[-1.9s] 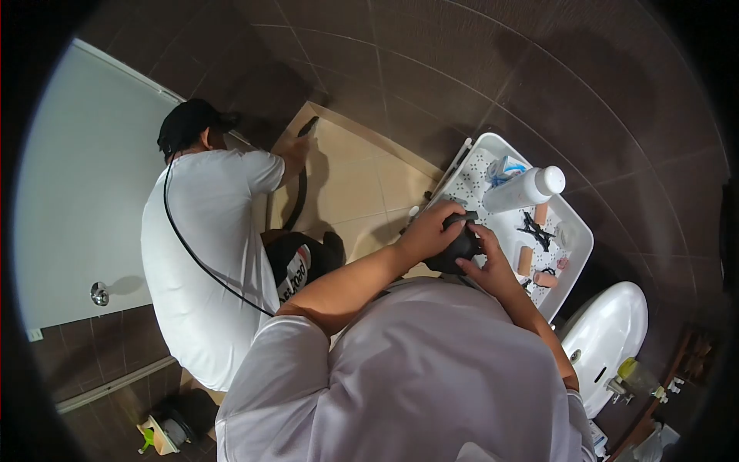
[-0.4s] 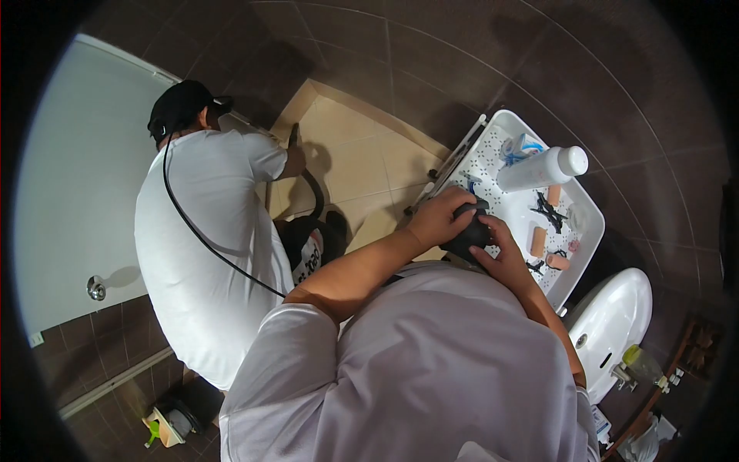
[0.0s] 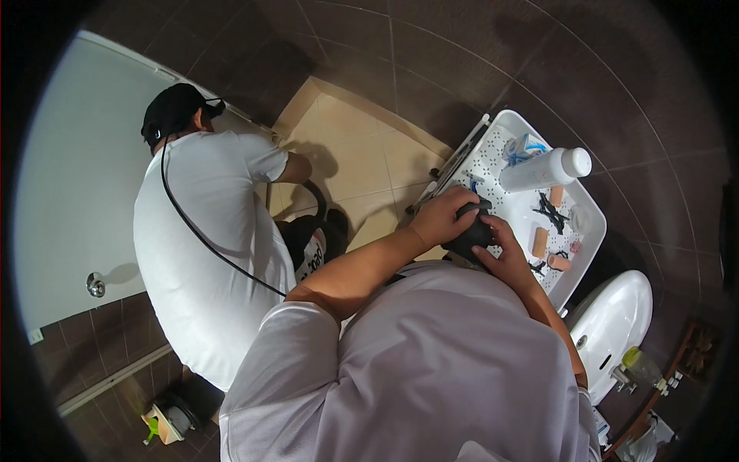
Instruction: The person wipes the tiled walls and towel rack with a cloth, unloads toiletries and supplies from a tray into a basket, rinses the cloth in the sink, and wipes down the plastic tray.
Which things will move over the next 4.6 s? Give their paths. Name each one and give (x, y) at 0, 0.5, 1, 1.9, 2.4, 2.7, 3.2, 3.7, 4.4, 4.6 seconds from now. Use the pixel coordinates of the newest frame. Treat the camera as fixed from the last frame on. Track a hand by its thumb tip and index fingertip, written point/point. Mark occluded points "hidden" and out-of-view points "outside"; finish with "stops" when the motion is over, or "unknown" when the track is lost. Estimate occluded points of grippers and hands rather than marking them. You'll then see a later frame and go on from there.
dark gray cloth: (470, 232) (488, 228) (482, 207) (479, 235) (457, 240) (455, 255) (467, 264) (474, 270) stops
tall white bottle: (544, 170) (544, 170) (544, 170) (504, 192) (435, 191) (457, 216) (451, 212) (445, 227) (448, 227) (450, 229)
blue and white soap box: (527, 150) (527, 150) (527, 150) (527, 150) (531, 158) (527, 177) (481, 168) (478, 178) stops
blue razor: (475, 184) (475, 184) (475, 184) (475, 184) (475, 184) (475, 184) (475, 184) (566, 194) (565, 208) (558, 196)
left hand: (474, 211)/(475, 198) (497, 213)/(497, 199) (470, 175)/(471, 173) (509, 222)/(514, 176) (468, 217)/(465, 172) (475, 246)/(479, 169) (464, 252)/(486, 206) (463, 268)/(482, 216) (469, 264)/(483, 213) (472, 268)/(484, 218)
right hand: (474, 249)/(483, 217) (483, 240)/(500, 203) (522, 241)/(530, 223) (513, 219)/(538, 177) (525, 166)/(543, 152) (533, 174)/(536, 161) (491, 193)/(497, 188) (553, 210)/(558, 198) (549, 211)/(557, 201) (560, 190)/(563, 181)

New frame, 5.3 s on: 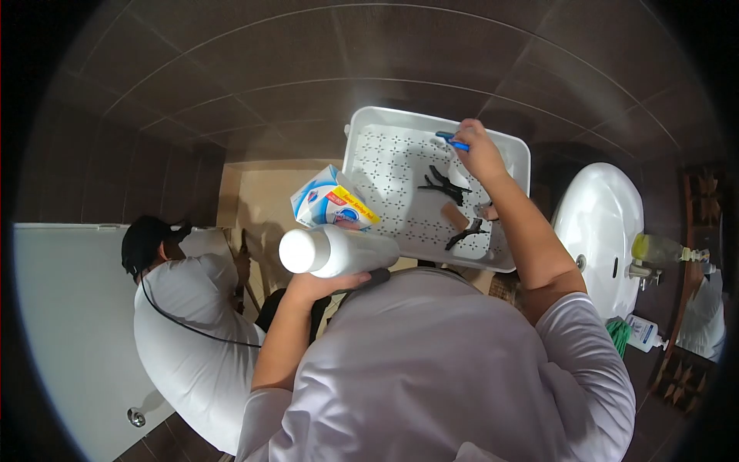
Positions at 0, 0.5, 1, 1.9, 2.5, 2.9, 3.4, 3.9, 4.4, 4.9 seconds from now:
dark gray cloth: (376, 276) (378, 276) (372, 273) (375, 262) (373, 264) (353, 264) (362, 268) (379, 267) (357, 262) (322, 278)
tall white bottle: (338, 251) (338, 251) (334, 248) (338, 235) (338, 233) (335, 222) (335, 229) (341, 237) (326, 226) (332, 242)
blue and white soap box: (331, 201) (333, 201) (329, 198) (337, 183) (339, 182) (341, 176) (339, 180) (339, 182) (340, 172) (353, 178)
blue razor: (454, 142) (453, 131) (607, 199) (421, 149) (510, 169) (530, 286) (447, 218) (486, 202) (429, 166) (494, 406)
peach hair roller: (461, 132) (442, 144) (438, 155) (438, 155) (438, 155) (438, 155) (438, 155) (438, 155) (434, 159) hidden
peach hair roller: (490, 213) (490, 213) (490, 213) (490, 213) (490, 213) (490, 213) (490, 213) (483, 254) (472, 309) (452, 376)
left hand: (366, 278)/(353, 227) (367, 276)/(354, 227) (363, 274)/(351, 225) (364, 263)/(356, 212) (359, 260)/(357, 211) (358, 254)/(355, 206) (361, 258)/(354, 205) (376, 263)/(358, 206) (345, 262)/(353, 199) (337, 261)/(354, 200)
right hand: (460, 142)/(456, 136) (437, 138)/(436, 140) (557, 201)/(555, 201) (431, 156)/(428, 147) (497, 175)/(496, 178) (523, 282)/(527, 271) (462, 223)/(456, 199) (488, 209)/(491, 200) (434, 176)/(435, 167) (471, 364)/(480, 342)

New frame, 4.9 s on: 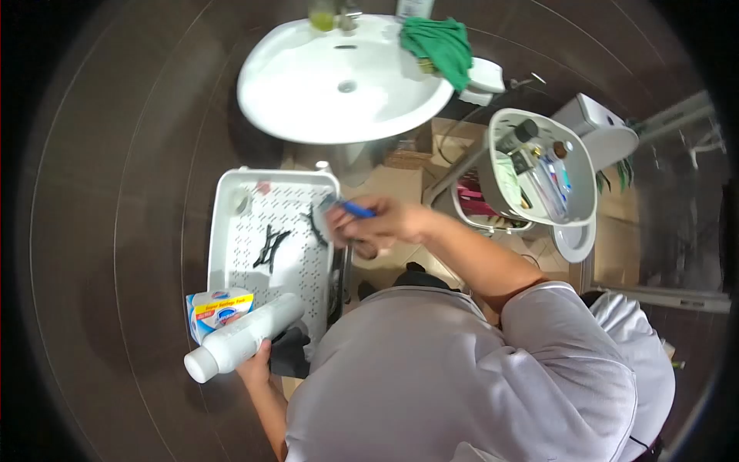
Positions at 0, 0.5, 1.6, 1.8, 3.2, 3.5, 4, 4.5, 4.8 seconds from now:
dark gray cloth: (290, 350) (291, 348) (537, 207) (523, 215) (445, 212) (452, 211) (453, 230) (455, 235) (462, 231)
tall white bottle: (244, 337) (238, 336) (558, 151) (581, 170) (558, 170) stops
blue and white soap box: (219, 313) (207, 308) (531, 127) (526, 156) (516, 182) stops
blue razor: (354, 209) (522, 179) hidden hidden hidden hidden hidden hidden hidden
crossed pair of black hair clips: (271, 248) (271, 248) (271, 248) (271, 248) (271, 248) (275, 249) (298, 250) (296, 228) (296, 217)
left hand: (268, 336)/(233, 315) (258, 336)/(223, 320) (556, 180)/(550, 151) (553, 190)/(535, 162) (377, 202)/(366, 184) (270, 265)/(260, 244) (299, 258)/(276, 244) (298, 238)/(286, 233) (302, 229)/(289, 225)
right hand: (348, 228)/(333, 218) (512, 180)/(514, 176) (562, 177)/(572, 138) (574, 177)/(587, 154) (455, 218)/(446, 180) (451, 212)/(450, 173) (453, 233)/(458, 192) (455, 238)/(459, 198) (460, 235)/(465, 197)

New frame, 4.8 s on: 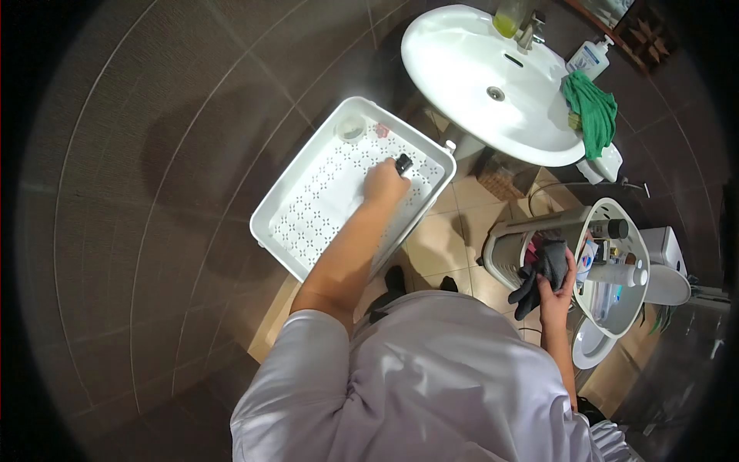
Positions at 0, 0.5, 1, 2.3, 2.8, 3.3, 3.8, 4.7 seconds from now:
dark gray cloth: (544, 273) (545, 288) (543, 285) (585, 322) (586, 380) (546, 418) (549, 424) (594, 275)
crossed pair of black hair clips: (403, 164) (397, 142) (367, 136) (540, 151) (595, 288) (585, 290) hidden hidden
small clear plastic cup: (351, 127) (351, 127) (353, 126) (522, 145) hidden hidden hidden hidden
left hand: (406, 179)/(394, 167) (387, 151)/(388, 132) (372, 146)/(362, 130) (553, 182)/(558, 143) (592, 302)/(602, 286) (579, 305)/(584, 299) (585, 290)/(591, 284) (599, 263)/(595, 258)
right hand: (541, 275)/(563, 248) (542, 289)/(568, 265) (542, 285)/(567, 259) (578, 326)/(601, 314) (579, 380)/(595, 380) (540, 415)/(552, 425) (545, 420)/(556, 432) (598, 288)/(604, 270)

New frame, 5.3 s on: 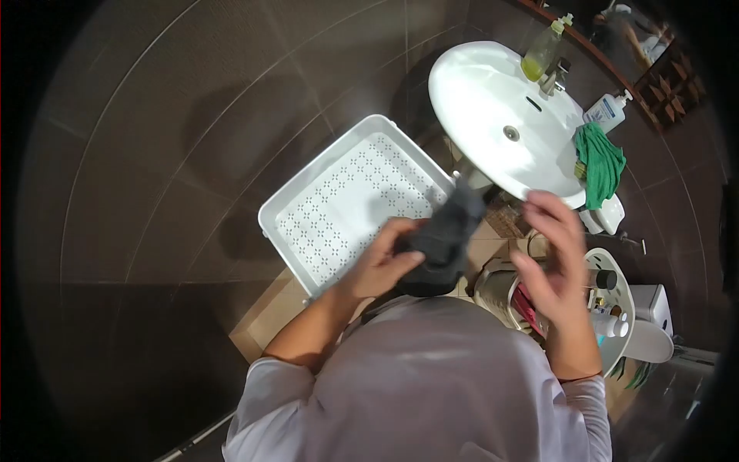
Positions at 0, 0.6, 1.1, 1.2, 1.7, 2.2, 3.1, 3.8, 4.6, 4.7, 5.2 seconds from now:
dark gray cloth: (441, 245) (354, 211) (387, 189) (379, 191) (383, 147) (387, 159) (541, 123) (546, 123) (546, 121) (548, 121) (533, 110)
left hand: (419, 257)/(421, 227) (343, 214)/(324, 189) (421, 205)/(433, 191) (406, 217)/(415, 204) (275, 257)/(273, 253) (368, 186)/(344, 154) (548, 107)/(538, 107) (558, 104)/(550, 108) (555, 111)/(549, 105) (556, 110)/(550, 103) (540, 97)/(530, 97)
right hand: (524, 257)/(535, 227) (629, 357)/(629, 373) (414, 160)/(395, 178) (403, 163)/(388, 176) (412, 96)/(391, 99) (404, 91)/(380, 101) (568, 67)/(565, 58) (573, 92)/(573, 93) (567, 68)/(574, 57) (561, 64)/(565, 54) (559, 67)/(563, 59)

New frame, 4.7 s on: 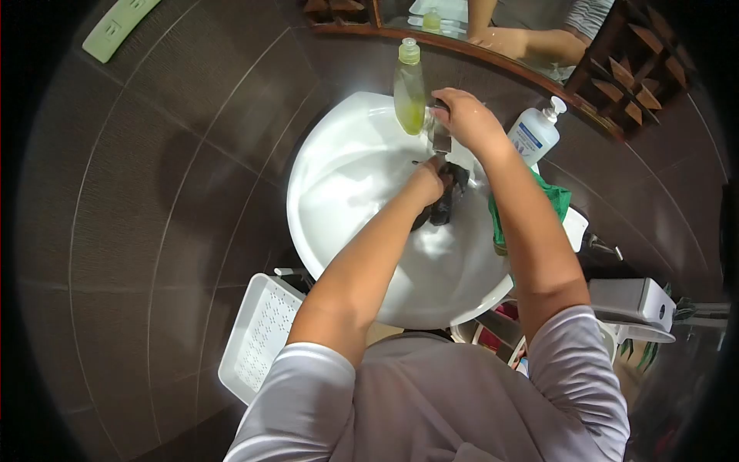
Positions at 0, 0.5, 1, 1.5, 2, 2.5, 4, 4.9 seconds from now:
dark gray cloth: (443, 195) (413, 203) (407, 211) (404, 208) (390, 203) (389, 198) (395, 231) (259, 376)
left hand: (451, 175)/(442, 163) (417, 181)/(407, 181) (410, 203)/(405, 198) (400, 180)/(389, 176) (374, 171)/(388, 178) (373, 165)/(383, 157) (383, 221)/(390, 223) (223, 387)/(223, 377)
right hand: (436, 109)/(438, 86) (434, 119)/(436, 98) (414, 189)/(402, 192) (425, 178)/(399, 192) (381, 172)/(387, 185) (389, 172)/(397, 149) (398, 227)/(404, 202) (257, 335)/(257, 322)

